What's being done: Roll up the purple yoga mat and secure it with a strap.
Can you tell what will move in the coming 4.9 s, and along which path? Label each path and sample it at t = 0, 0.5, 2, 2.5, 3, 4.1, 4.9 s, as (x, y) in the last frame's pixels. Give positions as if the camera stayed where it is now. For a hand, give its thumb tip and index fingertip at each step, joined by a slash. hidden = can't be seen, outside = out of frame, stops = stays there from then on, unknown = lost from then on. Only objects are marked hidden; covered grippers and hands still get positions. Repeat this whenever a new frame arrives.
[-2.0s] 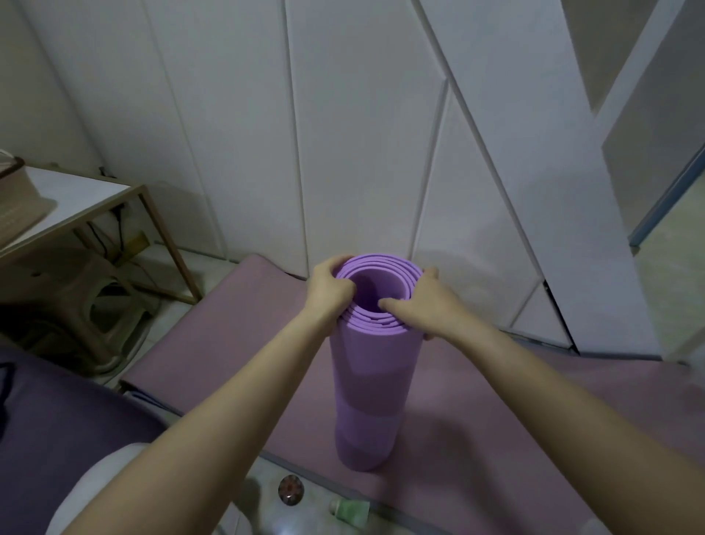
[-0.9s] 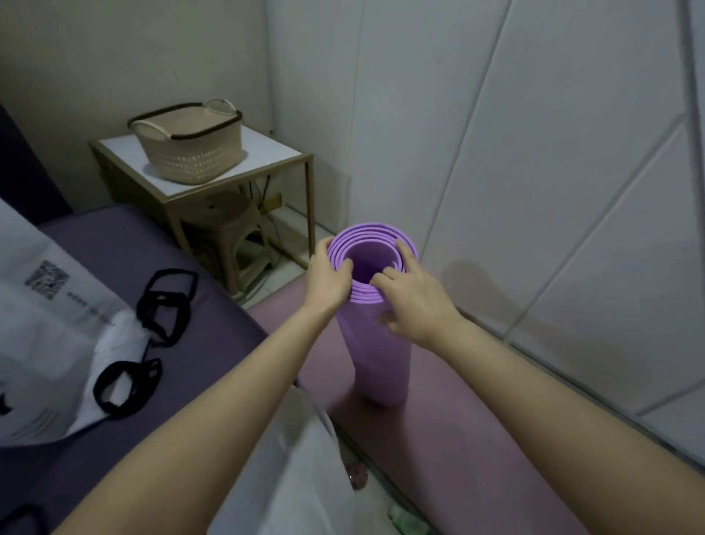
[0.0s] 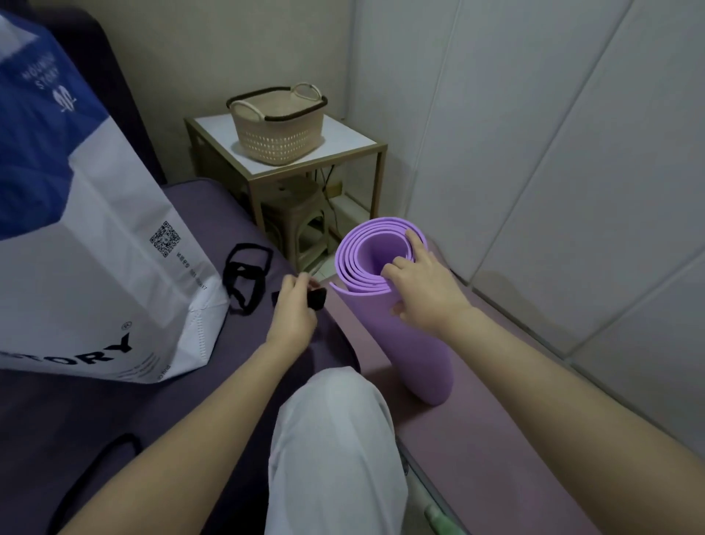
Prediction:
purple yoga mat: (397, 318) (485, 333) (538, 375) (543, 367) (551, 362) (536, 353) (528, 347)
black elastic strap: (311, 298) (528, 250) (637, 320) (642, 307) (668, 300) (645, 286) (621, 290)
left hand: (300, 312)/(313, 286) (466, 252)/(478, 221) (544, 291)/(534, 255) (512, 267)/(534, 266) (539, 264)/(543, 273) (526, 244)/(535, 267) (525, 253)/(526, 270)
right hand: (396, 305)/(388, 275) (515, 324)/(515, 294) (586, 295)/(571, 305) (629, 298)/(625, 287) (652, 295)/(627, 303) (659, 288)/(628, 286) (645, 279)/(609, 286)

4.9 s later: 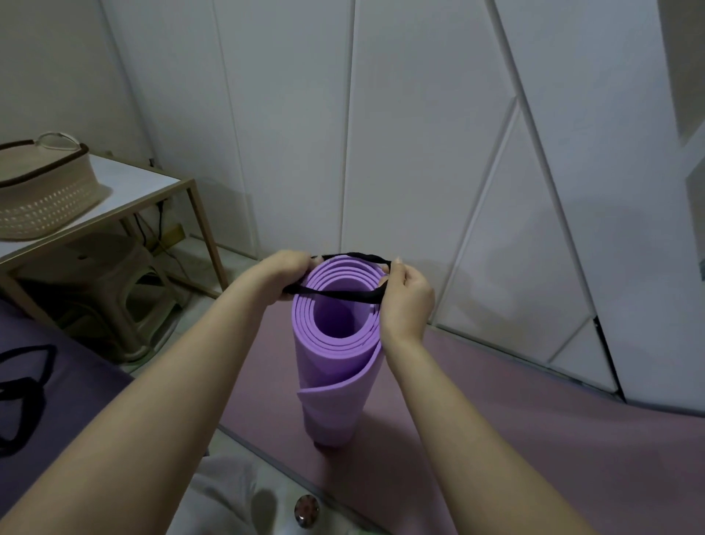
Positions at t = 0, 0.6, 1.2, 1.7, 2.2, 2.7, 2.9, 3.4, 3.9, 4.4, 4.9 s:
purple yoga mat: (337, 355) (328, 355) (314, 356) (307, 355) (320, 357) (317, 360) (322, 361) (343, 361) (333, 357) (337, 348) (339, 346)
black elastic strap: (344, 291) (332, 285) (313, 280) (323, 280) (342, 277) (348, 285) (349, 291) (346, 277) (336, 273) (326, 271) (331, 301)
left hand: (315, 263)/(317, 281) (300, 280)/(301, 283) (277, 266)/(288, 258) (271, 267)/(304, 259) (280, 272)/(303, 266) (311, 267)/(315, 283) (320, 268)/(328, 263) (340, 259)/(350, 277) (315, 262)/(335, 261) (301, 240)/(285, 277) (309, 328)/(290, 331)
right hand: (401, 259)/(379, 274) (390, 257)/(367, 268) (367, 255)/(347, 264) (374, 266)/(353, 267) (379, 285)/(370, 287) (377, 298)/(378, 292) (378, 296)/(376, 294) (357, 275)/(367, 283) (345, 281)/(352, 275) (359, 272)/(356, 267) (363, 264)/(360, 250)

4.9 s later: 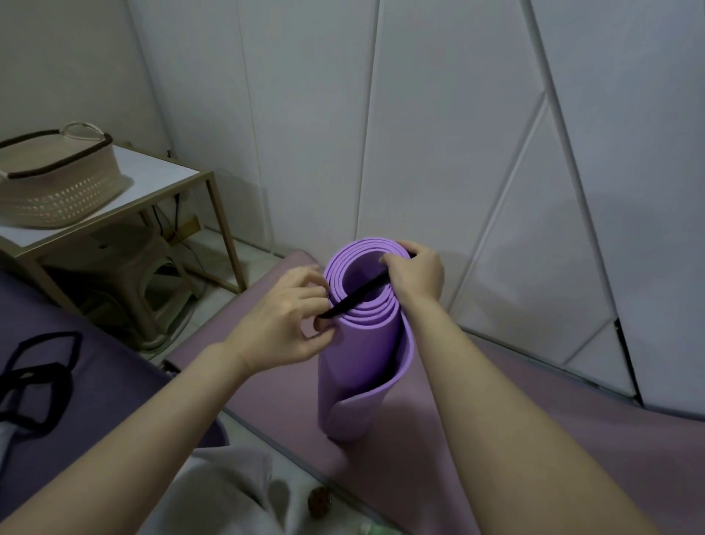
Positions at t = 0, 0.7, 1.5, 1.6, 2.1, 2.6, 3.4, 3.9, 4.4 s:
purple yoga mat: (361, 342) (367, 333) (379, 336) (378, 335) (372, 333) (384, 335) (382, 338) (375, 349) (358, 350)
black elastic strap: (356, 297) (388, 264) (393, 268) (394, 270) (390, 272) (389, 284) (385, 315) (374, 344) (353, 354)
left hand: (336, 323)/(316, 326) (374, 292)/(365, 259) (377, 293)/(370, 266) (380, 295)/(375, 267) (377, 295)/(364, 269) (393, 289)/(382, 267) (349, 324)/(347, 324) (326, 327)/(341, 329) (310, 296)/(318, 301)
right hand: (387, 259)/(384, 246) (424, 250)/(411, 240) (425, 309)/(417, 277) (406, 315)/(416, 281) (392, 289)/(411, 283) (411, 293)/(414, 241) (428, 297)/(413, 273) (431, 316)/(407, 288) (406, 325)/(380, 283)

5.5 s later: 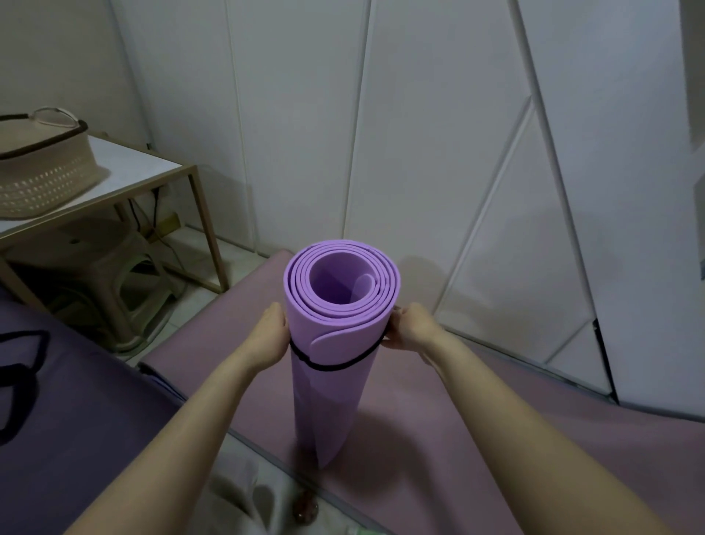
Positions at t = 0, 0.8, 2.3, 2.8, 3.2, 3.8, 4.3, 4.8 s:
purple yoga mat: (336, 342) (336, 342) (336, 342) (336, 342) (336, 342) (336, 342) (336, 342) (326, 325)
black elastic strap: (334, 365) (334, 381) (326, 339) (338, 341) (333, 395) (334, 400) (328, 418) (328, 400)
left hand: (295, 311)/(299, 315) (295, 312)/(308, 304) (286, 328)/(292, 334) (292, 333)/(302, 341) (283, 389)/(290, 380) (292, 332)/(299, 337) (296, 342)/(307, 333) (297, 333)/(300, 314)
right hand: (397, 321)/(389, 324) (379, 318)/(372, 327) (356, 339)/(349, 349) (365, 333)/(359, 334) (361, 376)/(359, 383) (375, 339)/(370, 355) (368, 351)/(367, 364) (371, 337)/(358, 320)

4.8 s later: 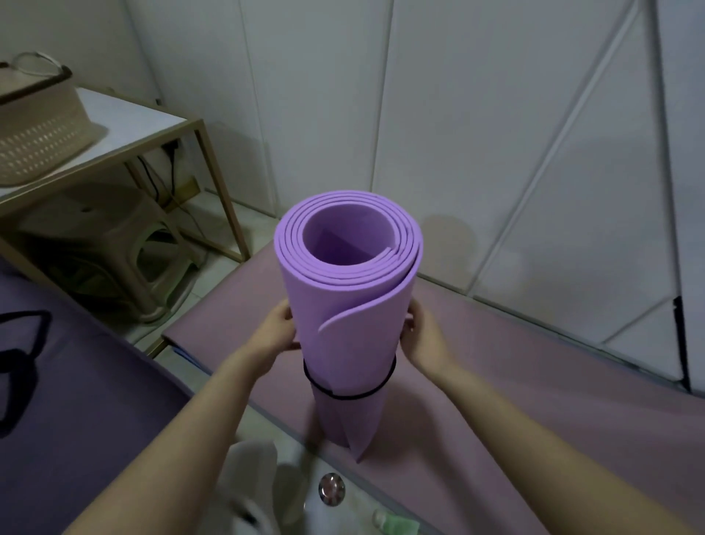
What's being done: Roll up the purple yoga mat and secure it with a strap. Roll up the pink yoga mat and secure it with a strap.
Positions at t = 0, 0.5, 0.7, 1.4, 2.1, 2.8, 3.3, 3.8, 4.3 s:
purple yoga mat: (349, 314) (354, 339) (351, 342) (341, 197) (224, 43) (173, 32) (173, 60) (168, 57) (232, 207)
left hand: (316, 317)/(319, 295) (322, 236)/(312, 189) (316, 221)/(308, 183) (308, 128)/(308, 125) (158, 104)/(162, 97) (158, 138)/(166, 123) (156, 139)/(166, 125) (157, 142)/(167, 125) (177, 155)/(184, 143)
right hand: (404, 323)/(389, 303) (385, 235)/(386, 195) (337, 254)/(340, 239) (350, 183)/(346, 150) (252, 54)/(253, 36) (200, 48)/(196, 39) (200, 71)/(193, 58) (198, 72)/(187, 52) (244, 107)/(243, 115)

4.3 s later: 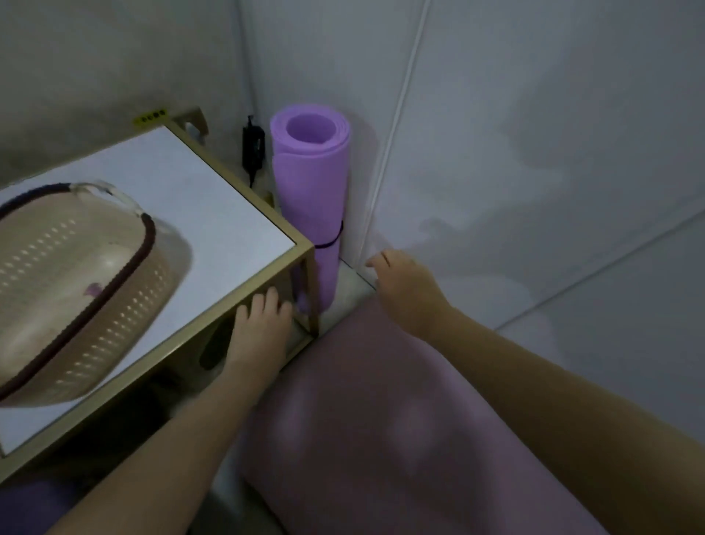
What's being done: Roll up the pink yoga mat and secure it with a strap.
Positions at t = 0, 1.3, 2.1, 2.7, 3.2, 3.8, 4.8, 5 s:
pink yoga mat: (402, 441) (402, 441) (410, 451) outside outside outside outside outside
gray yoga mat: hidden hidden hidden (430, 487) outside outside stops
left hand: (276, 328)/(286, 298) outside/(394, 517) (292, 506)/(257, 505) outside/(433, 534) outside outside outside outside
right hand: (385, 281)/(375, 274) outside/(426, 495) (384, 533)/(381, 494) outside/(492, 490) outside outside outside outside

